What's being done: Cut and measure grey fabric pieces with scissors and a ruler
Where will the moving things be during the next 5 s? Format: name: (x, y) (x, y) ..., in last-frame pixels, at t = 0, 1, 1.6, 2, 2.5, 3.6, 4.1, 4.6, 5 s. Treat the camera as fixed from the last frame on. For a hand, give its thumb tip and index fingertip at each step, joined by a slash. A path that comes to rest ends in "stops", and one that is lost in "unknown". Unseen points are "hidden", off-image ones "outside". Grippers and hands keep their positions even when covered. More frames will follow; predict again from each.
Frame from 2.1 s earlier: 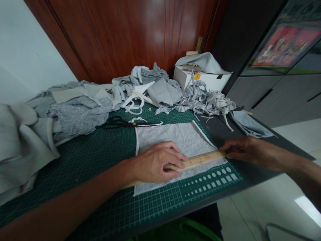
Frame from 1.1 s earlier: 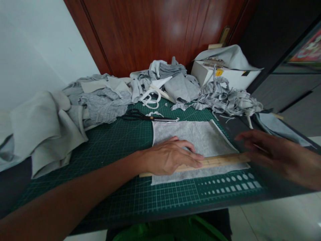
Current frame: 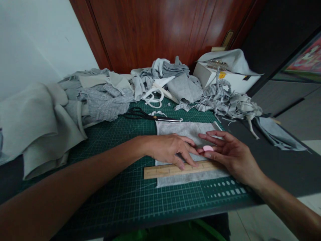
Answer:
wooden ruler: (193, 167) (198, 168) (202, 167) (202, 167) (204, 167) (206, 167) (210, 166) (201, 167) (202, 167)
pink tailor's chalk: (208, 149) (190, 166) (168, 177) (167, 177) hidden hidden hidden (180, 177) (188, 176)
left hand: (186, 172)/(200, 171) (175, 168)/(193, 171) (167, 161)/(196, 173) (162, 175)/(192, 167) (158, 160)/(189, 170) (160, 160)/(196, 155) (160, 163)/(186, 170) (161, 170)/(187, 170) (162, 172)/(187, 169)
right hand: (205, 154)/(207, 137) (196, 170)/(184, 165) (172, 179)/(168, 183) (171, 179)/(168, 183) unknown

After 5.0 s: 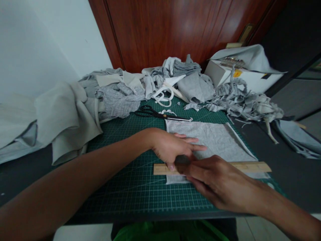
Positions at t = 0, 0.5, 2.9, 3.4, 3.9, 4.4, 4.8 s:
wooden ruler: (212, 167) (204, 168) (206, 164) stops
pink tailor's chalk: (198, 175) (208, 175) (273, 166) (278, 164) (284, 162) (290, 160) hidden
left hand: (171, 168)/(196, 168) (170, 167)/(202, 169) (182, 174)/(205, 164) (180, 173)/(206, 164) (176, 169)/(205, 164) stops
right hand: (193, 179)/(184, 183) (219, 178)/(199, 174) (279, 165)/(274, 171) (272, 172)/(256, 173) (276, 169)/(261, 173) (291, 164)/(285, 164) (281, 160)/(305, 170)

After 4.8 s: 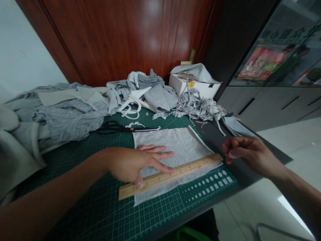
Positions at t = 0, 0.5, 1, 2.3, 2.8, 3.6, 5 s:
wooden ruler: (174, 173) (169, 176) (168, 175) (149, 106) (159, 141) (162, 147) (165, 166)
grey rectangular fabric piece: (175, 153) (175, 153) (175, 153) (150, 145) (151, 147) (156, 151) (159, 155)
black-handled scissors: (129, 129) (129, 129) (116, 126) (126, 128) stops
left hand: (146, 189)/(174, 173) (146, 190)/(171, 169) (143, 141)/(147, 132) (129, 164)/(136, 168) (141, 165)/(144, 172) (144, 182)/(163, 176) (140, 192)/(140, 201)
right hand: (226, 153)/(240, 157) (189, 172)/(187, 167) (193, 168)/(194, 168) (158, 124)/(162, 120) (173, 158)/(176, 158) (166, 150)/(177, 158) (181, 167)/(176, 173)

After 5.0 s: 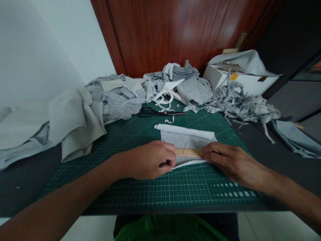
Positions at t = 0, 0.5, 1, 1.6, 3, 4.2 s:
wooden ruler: (195, 153) (205, 156) (207, 155) (202, 156) (202, 156) (206, 160)
grey rectangular fabric piece: (188, 143) (189, 145) (190, 147) stops
left hand: (171, 167)/(170, 174) (170, 168)/(177, 163) (167, 153)/(176, 160) (165, 157)/(177, 156) (166, 161)/(176, 159) (167, 163)/(179, 164)
right hand: (211, 159)/(203, 163) (195, 166)/(193, 167) (197, 177)/(167, 174) (196, 178)/(166, 174) (199, 185)/(173, 176) (199, 185)/(170, 176)

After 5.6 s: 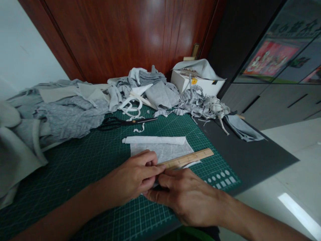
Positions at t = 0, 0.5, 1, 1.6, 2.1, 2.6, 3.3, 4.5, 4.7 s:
pink tailor's chalk: hidden hidden hidden hidden hidden (187, 180) (148, 184) (138, 187) (137, 187)
left hand: (157, 174)/(165, 178) (156, 174)/(163, 180) (159, 189)/(168, 176) (154, 194)/(168, 175) (147, 203)/(167, 177) (148, 205)/(162, 180) (136, 197)/(150, 198) (142, 209)/(149, 189) (142, 209)/(149, 188)
right hand: (160, 205)/(144, 197) (159, 204)/(143, 196) (197, 174)/(187, 170) (211, 177)/(188, 170) (207, 177)/(187, 170) (186, 187)/(171, 187) (143, 193)/(145, 199) (144, 188)/(144, 192) (142, 188)/(141, 191)

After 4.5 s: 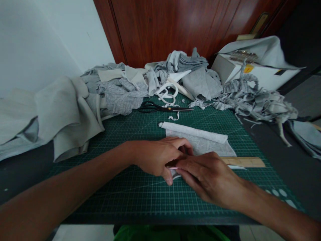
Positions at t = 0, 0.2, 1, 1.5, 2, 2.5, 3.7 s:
wooden ruler: (222, 161) (222, 161) (219, 159) (228, 160) (223, 160) (214, 158) (211, 160)
pink tailor's chalk: (174, 168) (173, 167) (169, 167) (172, 167) (175, 168) (191, 168) hidden
left hand: (174, 188)/(182, 173) (174, 188)/(182, 172) (173, 183)/(191, 169) (176, 182)/(187, 173) (177, 185)/(187, 172) (181, 187)/(191, 174) (187, 189)/(203, 169)
right hand: (180, 171)/(177, 174) (179, 171)/(175, 173) (180, 174)/(175, 175) (191, 170)/(186, 176) (184, 172)/(181, 179) (204, 170)/(199, 178) unknown

